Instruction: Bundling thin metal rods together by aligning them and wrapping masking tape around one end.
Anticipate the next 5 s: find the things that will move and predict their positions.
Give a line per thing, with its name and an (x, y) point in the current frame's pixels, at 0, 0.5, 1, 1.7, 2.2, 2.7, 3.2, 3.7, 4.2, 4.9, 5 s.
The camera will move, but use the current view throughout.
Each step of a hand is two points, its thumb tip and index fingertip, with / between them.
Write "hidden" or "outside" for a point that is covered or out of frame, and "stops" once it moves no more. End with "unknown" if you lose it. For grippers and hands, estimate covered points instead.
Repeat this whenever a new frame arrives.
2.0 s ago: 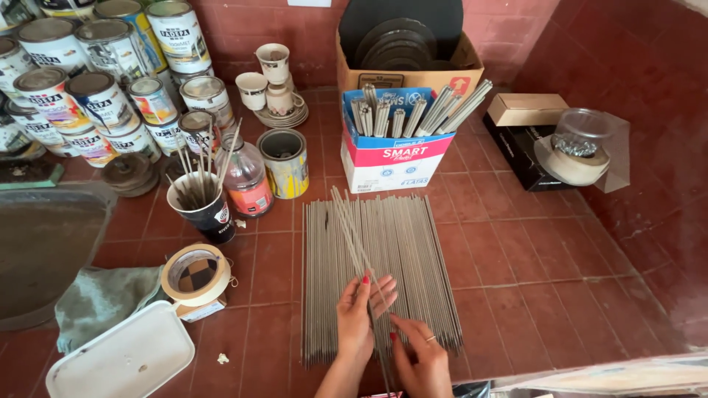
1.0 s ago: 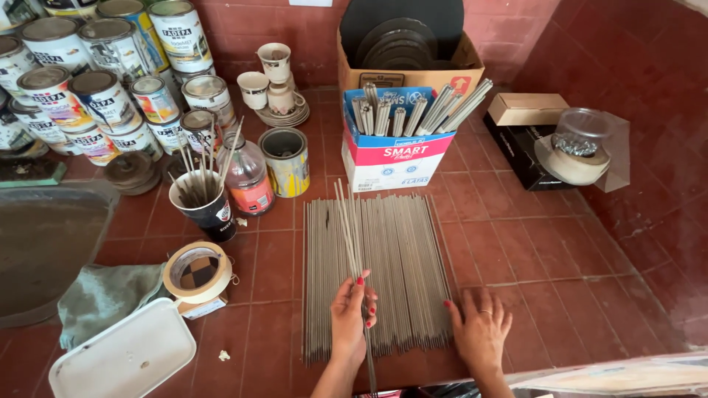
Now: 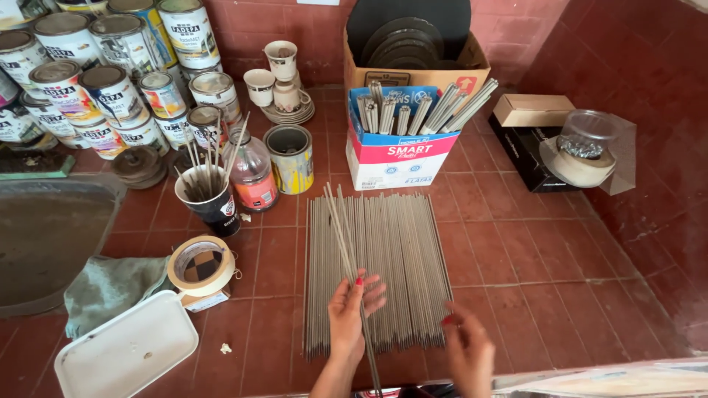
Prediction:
thin metal rod: hidden hidden (447, 269) (472, 264) (413, 267) (370, 281) hidden hidden hidden hidden hidden
thin metal rod: hidden hidden hidden hidden hidden hidden hidden (446, 267) (464, 263) (440, 270) (414, 270)
right hand: (451, 331)/(449, 304) (393, 349)/(387, 334) (445, 308)/(459, 292) (482, 302)/(487, 296) (431, 327)/(429, 304) (398, 341)/(394, 320) (450, 309)/(450, 290) (462, 313)/(458, 289) (476, 297)/(479, 290) (458, 315)/(458, 291) (439, 320)/(434, 295)

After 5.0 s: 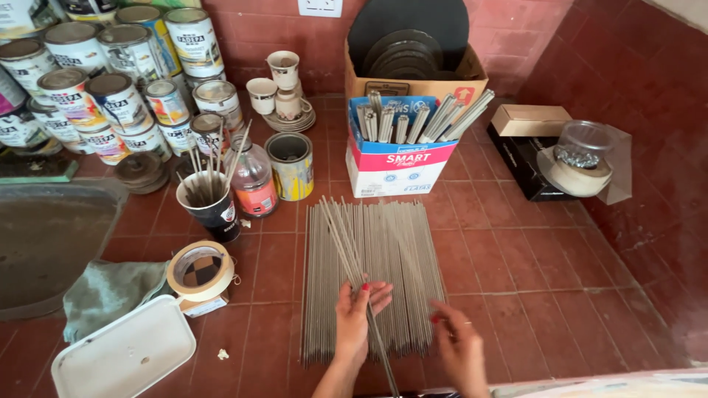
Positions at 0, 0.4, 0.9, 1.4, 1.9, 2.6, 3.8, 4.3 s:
thin metal rod: hidden hidden hidden (444, 277) (464, 277) (385, 291) hidden hidden
thin metal rod: hidden hidden hidden hidden hidden hidden (440, 277) (472, 273)
left hand: (364, 287)/(367, 275) (367, 290)/(369, 276) (358, 289)/(359, 274) (361, 295)/(365, 285) (361, 293)/(364, 283) (365, 296)/(364, 282) stops
right hand: (440, 329)/(436, 303) (394, 345)/(385, 319) (434, 319)/(448, 299) (435, 324)/(452, 304) (474, 308)/(477, 306) (405, 341)/(399, 317) (441, 318)/(447, 302) (475, 303)/(483, 298)

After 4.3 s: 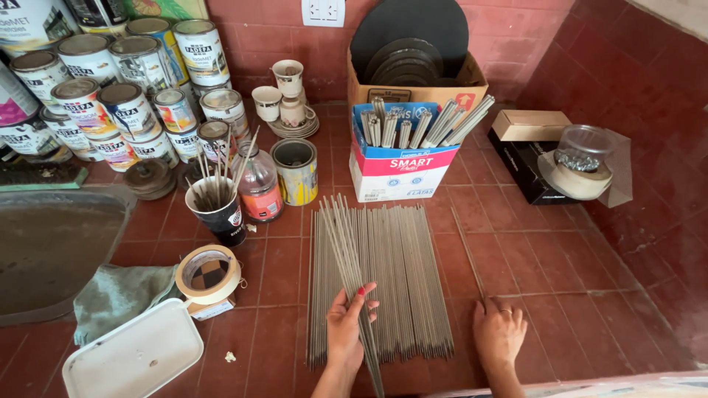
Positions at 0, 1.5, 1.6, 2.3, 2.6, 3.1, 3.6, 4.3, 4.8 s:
bundle of thin metal rods: (354, 291) (359, 290) (359, 291) (362, 291) (364, 292) (359, 295) (328, 289) (252, 268) (244, 275)
thin metal rod: hidden (440, 275) (441, 276) (479, 274) (419, 286) hidden hidden hidden hidden
left hand: (362, 293)/(364, 285) (369, 292)/(369, 283) (370, 292)/(369, 281) (372, 296)/(368, 282) (372, 293)/(375, 285) (362, 294)/(371, 293) (338, 305)/(347, 312) (270, 296)/(271, 291) (269, 292)/(268, 289)
right hand: (480, 306)/(488, 302) (447, 311)/(445, 291) (450, 309)/(450, 291) (490, 303)/(499, 308) (437, 335)/(432, 306) (400, 362)/(386, 335) (385, 304)/(373, 291) (248, 230)/(211, 267) (221, 221)/(214, 261)

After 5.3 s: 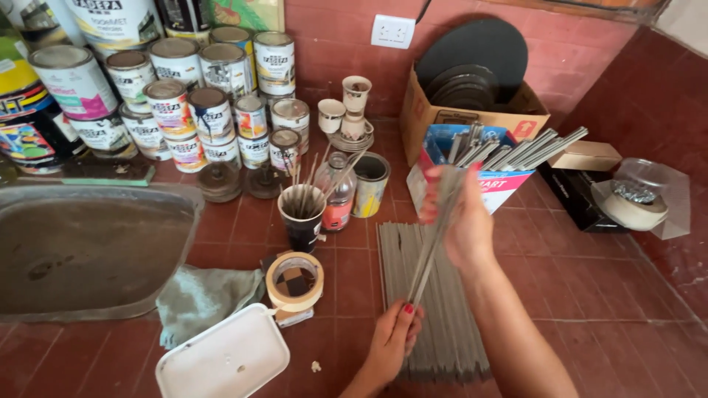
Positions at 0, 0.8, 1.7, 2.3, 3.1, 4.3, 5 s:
bundle of thin metal rods: (428, 260) (436, 277) (424, 286) (438, 287) (427, 288) (428, 287) (434, 285)
bunch of thin metal rods: hidden hidden (545, 267) (482, 283) (534, 281) (520, 279) (488, 282)
left hand: (407, 307)/(421, 317) (438, 309)/(448, 311) (432, 309)/(442, 314) (445, 319)/(452, 324) (435, 311)/(443, 319) stops
right hand: (476, 172)/(437, 180) (448, 287)/(443, 284) (542, 277)/(533, 260) (458, 289)/(454, 286) (533, 272)/(523, 269) (525, 270)/(517, 268) (471, 281)/(465, 277)

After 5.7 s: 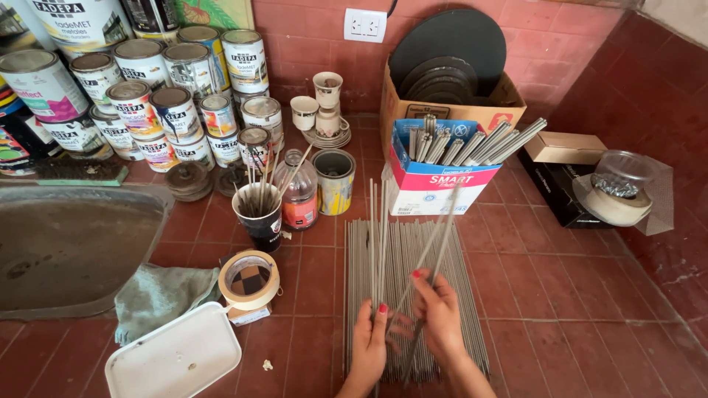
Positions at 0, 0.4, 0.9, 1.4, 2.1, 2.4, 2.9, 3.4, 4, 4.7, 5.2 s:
bundle of thin metal rods: (378, 283) (368, 283) (376, 288) (381, 290) (355, 290) (351, 289) (374, 288) (380, 289) (360, 292) (377, 291) (383, 290)
bunch of thin metal rods: (433, 280) (466, 276) (440, 283) (425, 286) (444, 280) (452, 281) (433, 282) (424, 285) (452, 283) (437, 286) (425, 284)
left hand: (383, 310)/(388, 309) (374, 307)/(382, 310) (379, 313)/(389, 312) (385, 319)/(391, 318) (360, 307)/(370, 306) (356, 306)/(364, 305) (377, 313)/(385, 311) (383, 316)/(389, 315) (363, 311)/(376, 309) (381, 315)/(391, 310) (387, 317)/(396, 312)
right hand: (417, 281)/(415, 276) (466, 268)/(459, 268) (434, 275)/(427, 282) (396, 290)/(394, 286) (438, 273)/(431, 273) (449, 271)/(442, 270) (419, 275)/(409, 281) (399, 286)/(395, 288) (454, 271)/(442, 277) (414, 284)/(406, 272) (398, 291)/(394, 292)

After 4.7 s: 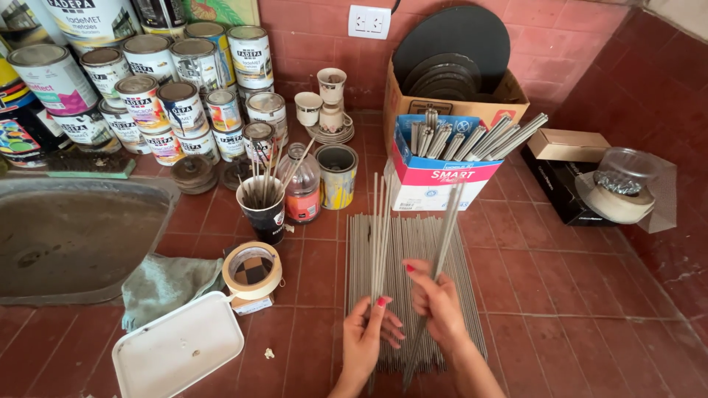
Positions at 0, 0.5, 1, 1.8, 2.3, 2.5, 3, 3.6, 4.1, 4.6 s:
bundle of thin metal rods: (377, 281) (383, 281) (353, 278) (371, 280) (381, 283) (374, 284) (357, 280) (372, 277) (380, 278) (363, 278)
bunch of thin metal rods: (436, 276) (425, 275) (438, 272) (433, 274) (417, 275) (420, 274) (440, 273) (438, 272) (415, 266) (414, 267)
left hand: (381, 304)/(391, 300) (387, 306)/(395, 302) (360, 295)/(371, 290) (374, 301)/(384, 296) (384, 308)/(395, 301) (378, 306)/(389, 298) (361, 297)/(374, 291) (374, 295)/(387, 290) (382, 300)/(394, 295) (366, 297)/(378, 286)
right hand: (413, 274)/(406, 263) (397, 281)/(393, 282) (423, 265)/(414, 269) (425, 262)/(426, 266) (392, 276)/(392, 280) (396, 274)/(396, 275) (439, 254)/(433, 265) (435, 255)/(429, 258) (393, 266)/(388, 262) (402, 259)/(398, 261)

